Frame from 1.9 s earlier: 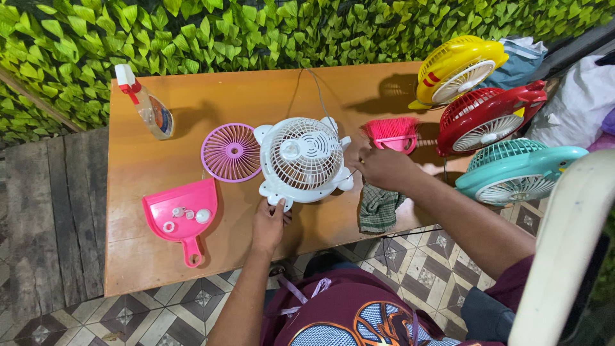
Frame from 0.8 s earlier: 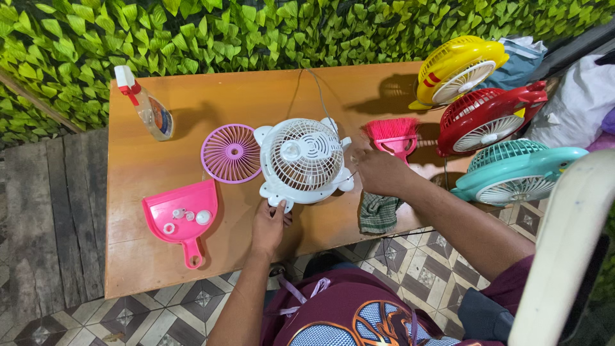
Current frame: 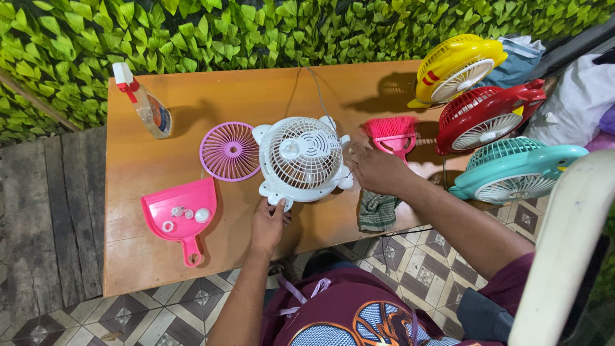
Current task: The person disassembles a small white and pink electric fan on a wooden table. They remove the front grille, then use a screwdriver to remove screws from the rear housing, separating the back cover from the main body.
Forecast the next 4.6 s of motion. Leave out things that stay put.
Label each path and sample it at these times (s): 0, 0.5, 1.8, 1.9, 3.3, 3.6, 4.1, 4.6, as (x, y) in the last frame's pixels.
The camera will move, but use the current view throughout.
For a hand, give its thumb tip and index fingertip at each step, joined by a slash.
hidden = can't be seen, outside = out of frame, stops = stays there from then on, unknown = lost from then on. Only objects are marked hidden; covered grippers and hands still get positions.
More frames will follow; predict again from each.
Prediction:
yellow-handled screwdriver: (353, 170) (353, 171) (356, 160) (355, 159) (357, 170) (358, 167) (357, 165) (362, 161)
right hand: (355, 169)/(355, 151) (355, 167)/(353, 145) (346, 154)/(368, 147) (346, 155)/(368, 155) (361, 166)/(362, 154) (361, 164)/(367, 156) (362, 165)/(363, 157) (363, 158)/(370, 154)

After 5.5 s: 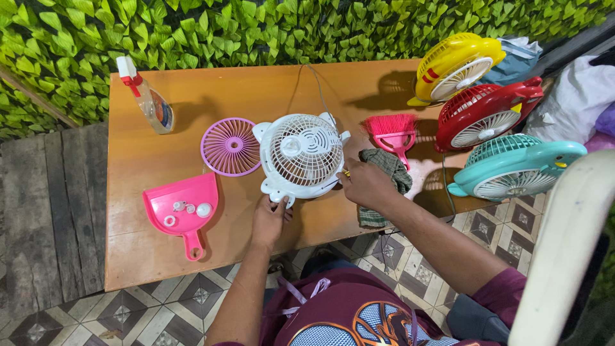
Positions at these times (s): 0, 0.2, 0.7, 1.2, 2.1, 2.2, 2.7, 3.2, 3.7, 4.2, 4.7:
yellow-handled screwdriver: (341, 177) (336, 179) (328, 181) (331, 182) stops
right hand: (339, 175)/(347, 170) (331, 179)/(341, 174) (328, 185)/(328, 172) (336, 183)/(335, 167) (332, 183)/(332, 166) (333, 183)/(332, 172) (330, 181)/(329, 165) (330, 184)/(330, 166) (332, 181)/(328, 153) (330, 179)/(338, 166) (333, 181)/(327, 156)

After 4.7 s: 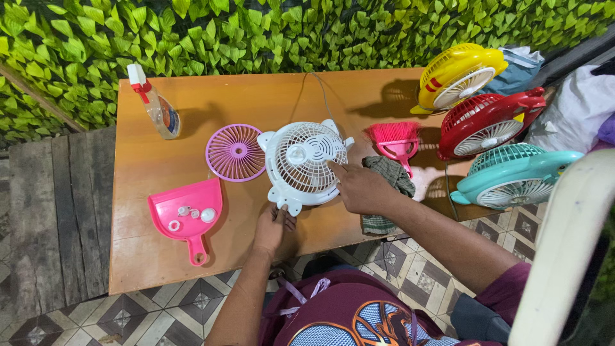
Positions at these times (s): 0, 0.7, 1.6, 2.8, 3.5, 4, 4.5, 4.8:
yellow-handled screwdriver: (336, 185) (338, 187) (337, 186) (353, 174) (343, 186) (334, 187) stops
left hand: (287, 205)/(291, 211) (286, 205)/(290, 210) (286, 204)/(286, 199) (288, 198)/(293, 200) (303, 197)/(313, 200) (298, 196)/(312, 197) (309, 200)/(321, 198) (312, 201)/(319, 198)
right hand: (336, 186)/(330, 161) (340, 187)/(335, 163) (337, 185)/(334, 165) (357, 173)/(359, 156) (340, 187)/(345, 176) (333, 190)/(338, 185) stops

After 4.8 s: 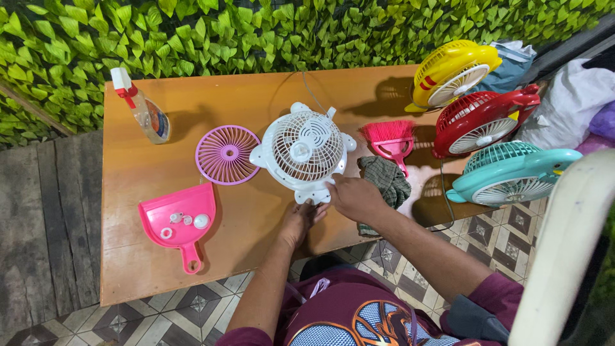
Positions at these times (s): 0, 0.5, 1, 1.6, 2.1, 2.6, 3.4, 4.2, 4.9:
yellow-handled screwdriver: (332, 185) (332, 188) (332, 187) (331, 189) (333, 189) (335, 181) (321, 182) stops
left hand: (310, 199)/(317, 196) (309, 198)/(317, 196) (311, 199)/(319, 197) (310, 199)/(317, 201) (306, 198)/(312, 196) (298, 193)/(307, 194) stops
right hand: (331, 188)/(338, 185) (330, 191)/(333, 178) (329, 189)/(337, 170) (329, 191)/(333, 174) (335, 184)/(338, 173) (333, 178)/(335, 165) (316, 186)/(325, 179) (316, 187)/(321, 170) (318, 187)/(320, 169)

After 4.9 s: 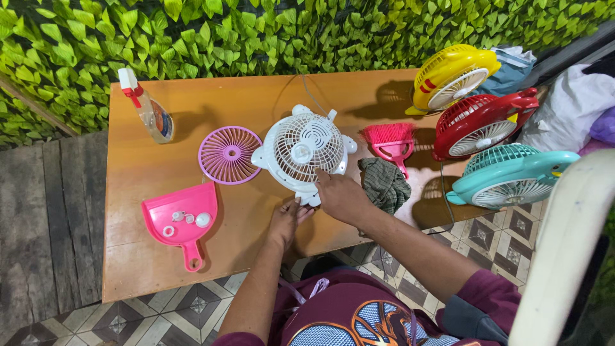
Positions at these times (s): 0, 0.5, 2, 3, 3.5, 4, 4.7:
left hand: (298, 199)/(306, 199) (298, 198)/(306, 199) (305, 199)/(309, 198) (304, 200)/(308, 199) (303, 201)/(307, 199) (303, 198)/(305, 199) (258, 162)/(257, 160)
right hand: (317, 189)/(319, 171) (318, 190)/(321, 171) (321, 186)/(323, 171) (311, 190)/(315, 165) (307, 191)/(315, 174) (308, 190)/(318, 187) (313, 192)/(319, 178)

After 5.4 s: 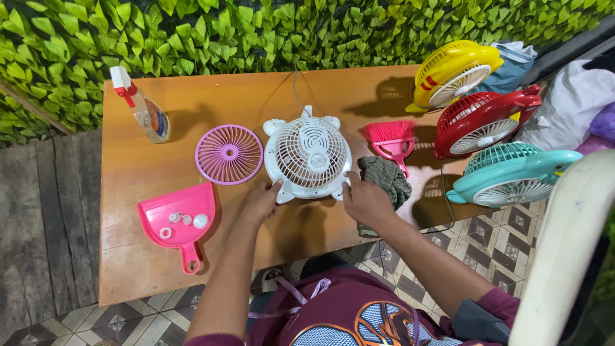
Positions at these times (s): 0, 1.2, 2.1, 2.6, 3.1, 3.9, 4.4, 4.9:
white electric fan: (307, 159) (306, 161) (289, 159) stops
yellow-handled screwdriver: (346, 183) (353, 185) (340, 177) (323, 182) (305, 182) stops
left hand: (281, 184)/(277, 194) (285, 194)/(287, 205) (270, 194)/(277, 204) (273, 196)/(278, 209) stops
right hand: (344, 188)/(348, 176) (351, 186)/(355, 176) (335, 176)/(338, 164) (322, 179)/(324, 166) (308, 185)/(303, 166) (307, 183)/(308, 167) (310, 182)/(313, 167) (306, 184)/(298, 161)

